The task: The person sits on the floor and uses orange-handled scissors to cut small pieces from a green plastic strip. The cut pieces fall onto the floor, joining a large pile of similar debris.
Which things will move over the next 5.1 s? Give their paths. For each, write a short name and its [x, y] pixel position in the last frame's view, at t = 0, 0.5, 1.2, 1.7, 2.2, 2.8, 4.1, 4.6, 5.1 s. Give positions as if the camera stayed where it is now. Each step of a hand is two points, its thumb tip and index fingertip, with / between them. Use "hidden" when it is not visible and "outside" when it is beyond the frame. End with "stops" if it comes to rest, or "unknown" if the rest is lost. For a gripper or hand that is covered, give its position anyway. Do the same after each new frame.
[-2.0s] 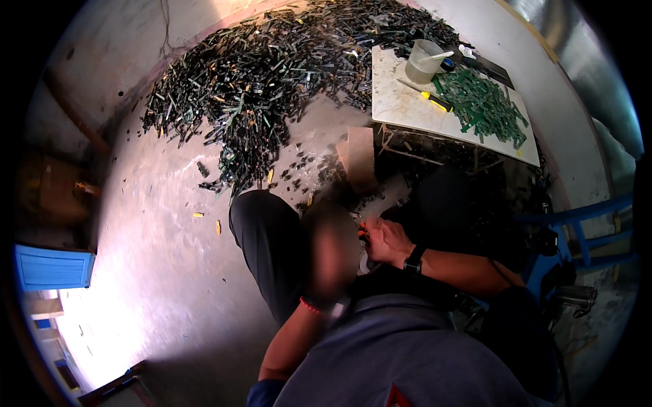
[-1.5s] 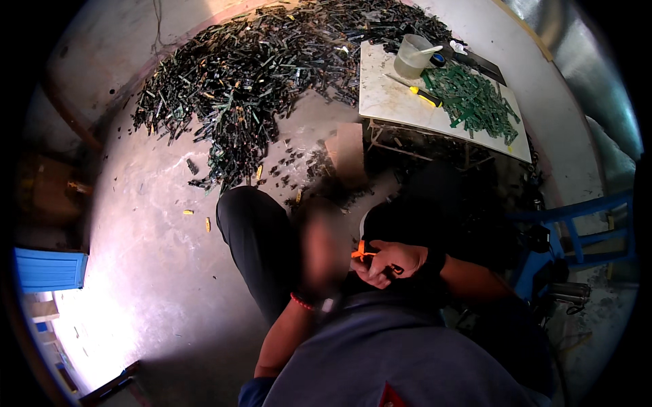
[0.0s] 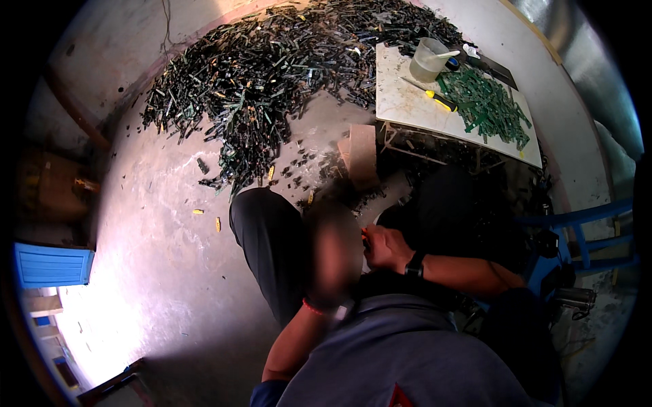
orange-handled pliers: [364, 235] [372, 226] [375, 220] [366, 219] [365, 220] [364, 233] [371, 237] [374, 238] [376, 238]
left hand: [336, 231]/[345, 238] [334, 227]/[344, 246] [328, 213]/[341, 237] [327, 215]/[340, 235] [325, 223]/[337, 240] [327, 225]/[336, 244] [331, 219]/[341, 243] stops
right hand: [366, 244]/[365, 236] [382, 230]/[381, 222] [383, 230]/[383, 213] [374, 229]/[376, 218] [374, 226]/[374, 219] [369, 242]/[369, 233] [377, 246]/[366, 259] [380, 238]/[369, 259] [384, 236]/[373, 262]

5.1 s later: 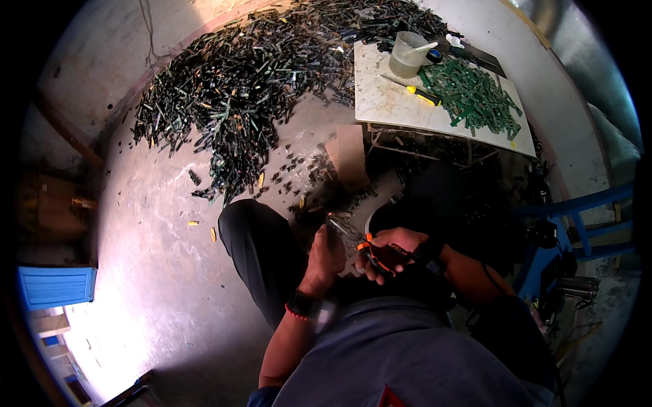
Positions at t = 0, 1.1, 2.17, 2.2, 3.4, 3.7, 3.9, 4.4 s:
orange-handled pliers: [364, 242] [363, 242] [362, 239] [362, 239] [362, 237] [363, 237] [362, 228] [362, 241]
right hand: [372, 240]/[362, 266] [368, 239]/[366, 265] [365, 247]/[367, 258] [365, 247]/[366, 258] [364, 238]/[367, 261] [364, 246]/[374, 253] [367, 236]/[374, 231] [364, 249]/[366, 261]

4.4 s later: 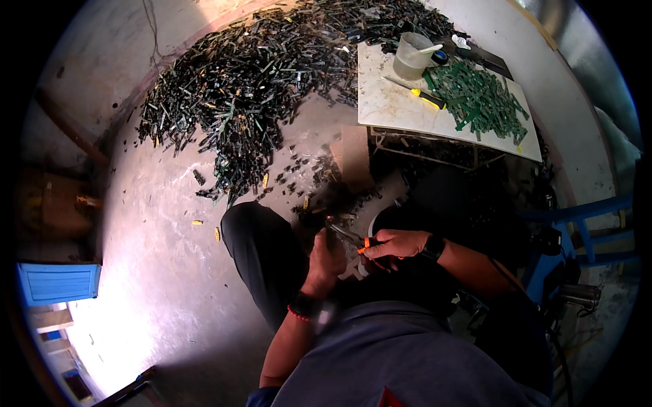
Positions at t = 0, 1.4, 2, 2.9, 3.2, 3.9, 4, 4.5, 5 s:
orange-handled pliers: [364, 245] [367, 232] [361, 228] [358, 229] [358, 230] [360, 227] [360, 226] [357, 248] [366, 250]
left hand: [322, 228]/[330, 252] [319, 230]/[329, 253] [318, 228]/[329, 248] [317, 228]/[332, 245] [320, 229]/[335, 245] [316, 229]/[331, 250] [318, 230]/[332, 250] [341, 243]/[338, 236] [316, 226]/[332, 246]
right hand: [365, 253]/[367, 265] [377, 241]/[375, 229] [373, 237]/[372, 217] [367, 239]/[369, 223] [366, 238]/[367, 227] [370, 237]/[369, 219] [369, 237]/[369, 219] [352, 261]/[354, 252] [374, 272]/[366, 267]

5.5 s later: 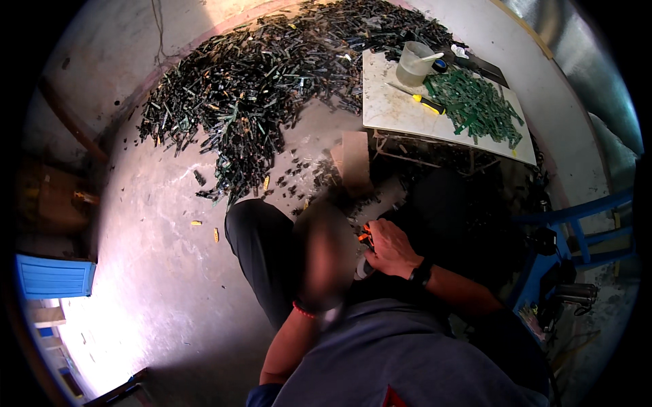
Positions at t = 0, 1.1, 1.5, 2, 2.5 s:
orange-handled pliers: [364, 234] [349, 245] [384, 224] [370, 240] [362, 239]
small dark green strip: hidden [326, 230] [347, 241] [333, 231] [330, 231]
left hand: [314, 229]/[328, 246] [320, 231]/[334, 249] [337, 239]/[341, 260] [325, 228]/[334, 250] [319, 230]/[329, 248]
right hand: [369, 248]/[372, 233] [357, 264]/[355, 257] [396, 226]/[393, 218] [376, 257]/[374, 240] [366, 255]/[369, 239]

